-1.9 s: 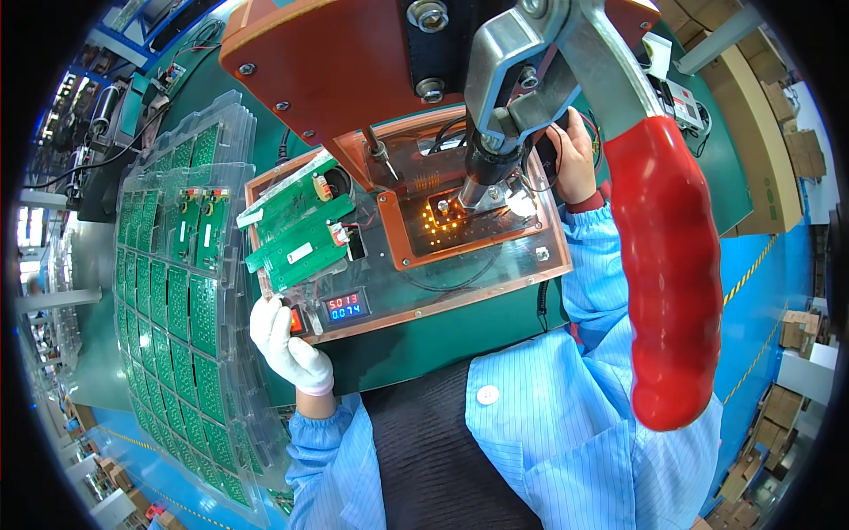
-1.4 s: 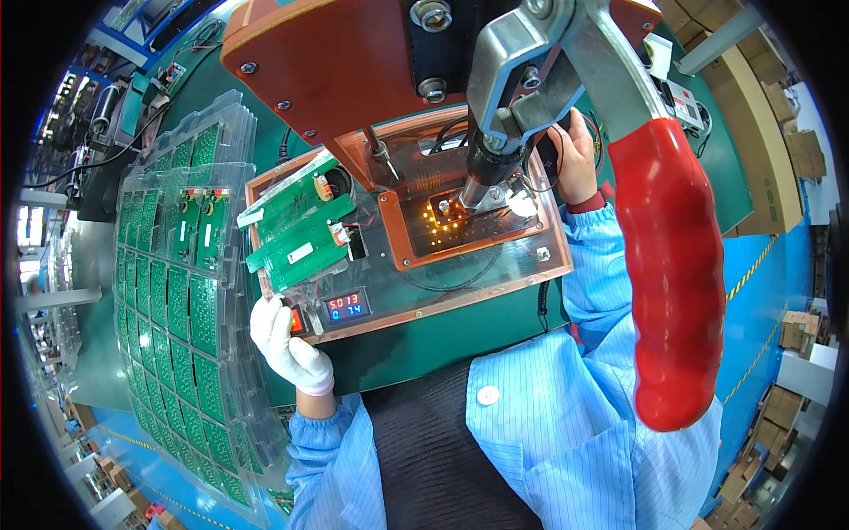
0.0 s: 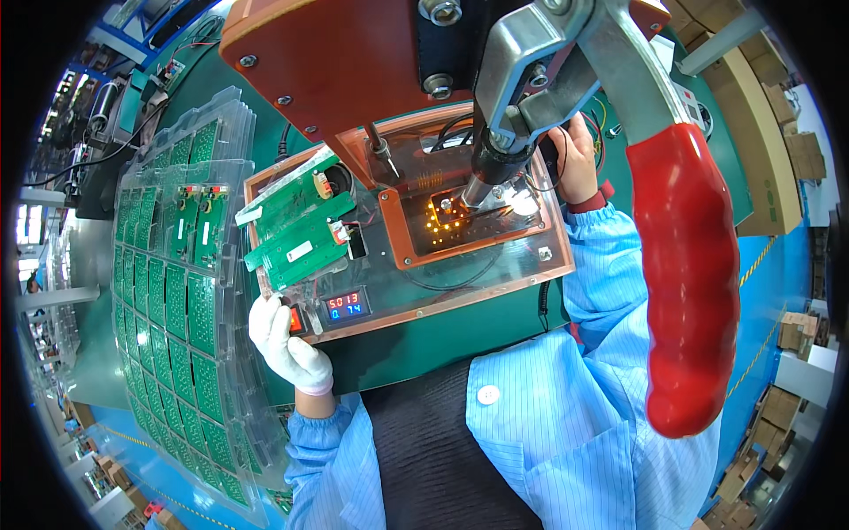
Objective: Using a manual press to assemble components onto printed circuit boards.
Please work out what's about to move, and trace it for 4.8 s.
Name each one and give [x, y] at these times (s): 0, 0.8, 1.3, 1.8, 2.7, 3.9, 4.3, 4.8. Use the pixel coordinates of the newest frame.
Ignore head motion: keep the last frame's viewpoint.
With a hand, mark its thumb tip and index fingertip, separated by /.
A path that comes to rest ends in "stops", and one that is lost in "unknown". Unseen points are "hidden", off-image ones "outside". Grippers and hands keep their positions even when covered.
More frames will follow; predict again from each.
green circuit board: [470, 215] [470, 215] [470, 215] [470, 215] [470, 215] [467, 213] [272, 192] [137, 195]
black wired handheld controller: [549, 150] [549, 150] [548, 150] [551, 148] [557, 141] outside hidden hidden

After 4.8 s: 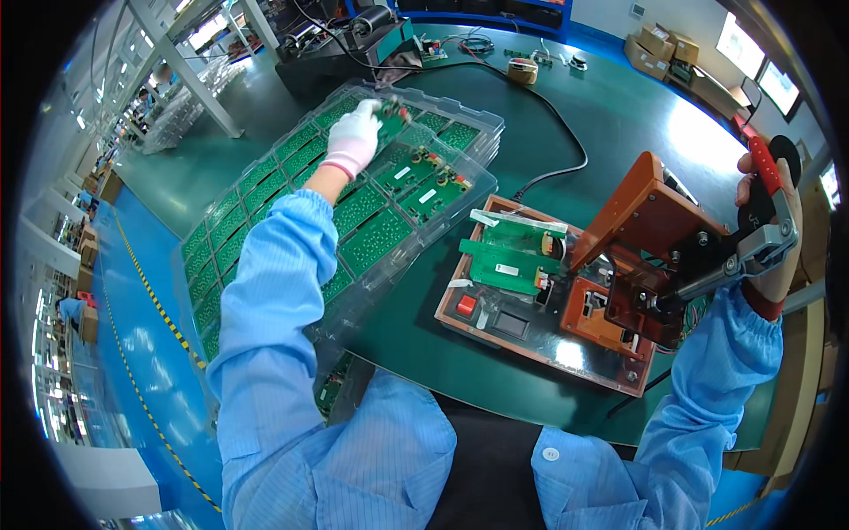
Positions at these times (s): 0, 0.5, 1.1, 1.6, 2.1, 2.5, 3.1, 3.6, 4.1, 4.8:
red-handled press lever: [765, 164] [771, 172] hidden hidden hidden hidden [707, 341] [686, 427] stops
green circuit board: [386, 114] [389, 151] stops
green circuit board: [359, 135] [358, 135] [460, 182] [609, 332] [615, 334] [611, 325] stops
black wired handheld controller: [772, 179] [773, 187] [748, 190] hidden hidden hidden [743, 375] [665, 317] hidden hidden
left hand: [377, 120]/[378, 110] [378, 141]/[364, 129] [432, 189]/[463, 178] [600, 356]/[608, 312] [590, 375]/[607, 317] [568, 370]/[587, 322] [462, 318]/[463, 289] [461, 330]/[461, 302] [448, 313]/[451, 292] [441, 312]/[448, 291]
right hand: [782, 159]/[753, 139] [788, 158]/[755, 158] [782, 134]/[749, 133] [747, 185]/[767, 146] [743, 187]/[765, 150] [812, 182]/[792, 141] [697, 356]/[744, 321] [684, 297]/[678, 290] [675, 304]/[676, 284] [673, 305]/[674, 287]

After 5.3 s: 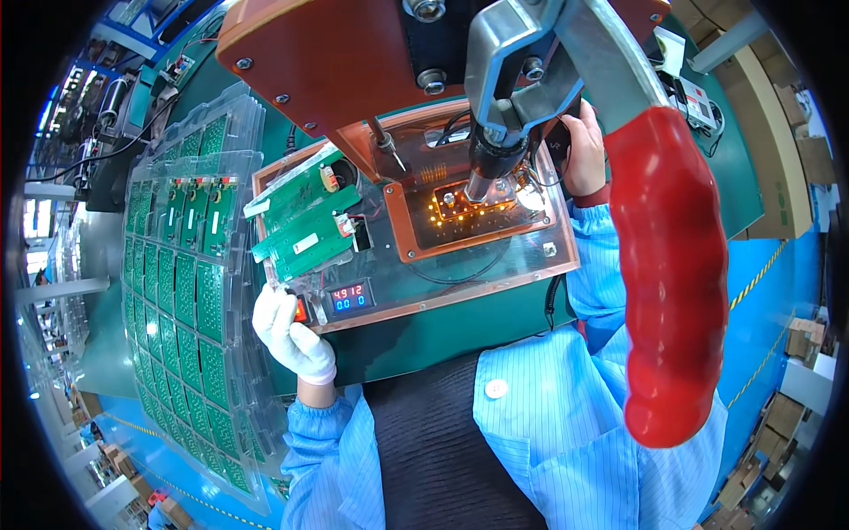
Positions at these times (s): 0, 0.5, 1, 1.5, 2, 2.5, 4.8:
right hand: [568, 119]/[559, 96] [564, 118]/[555, 95] [568, 116]/[559, 94] [561, 108]/[549, 104] [546, 113]/[547, 98] [550, 112]/[550, 98] [558, 110]/[547, 109]

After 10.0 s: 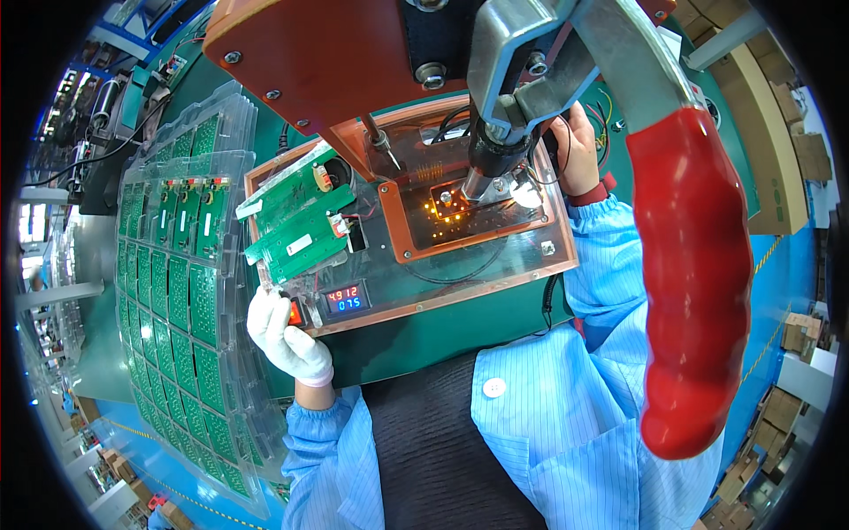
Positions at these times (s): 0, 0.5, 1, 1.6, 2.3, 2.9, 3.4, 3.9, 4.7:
right hand: [550, 111]/[543, 98] [549, 111]/[543, 97] [550, 112]/[543, 96] [551, 111]/[544, 96] [552, 110]/[546, 95] [554, 109]/[546, 96] [553, 109]/[544, 98] [565, 100]/[556, 93] [564, 103]/[555, 97]

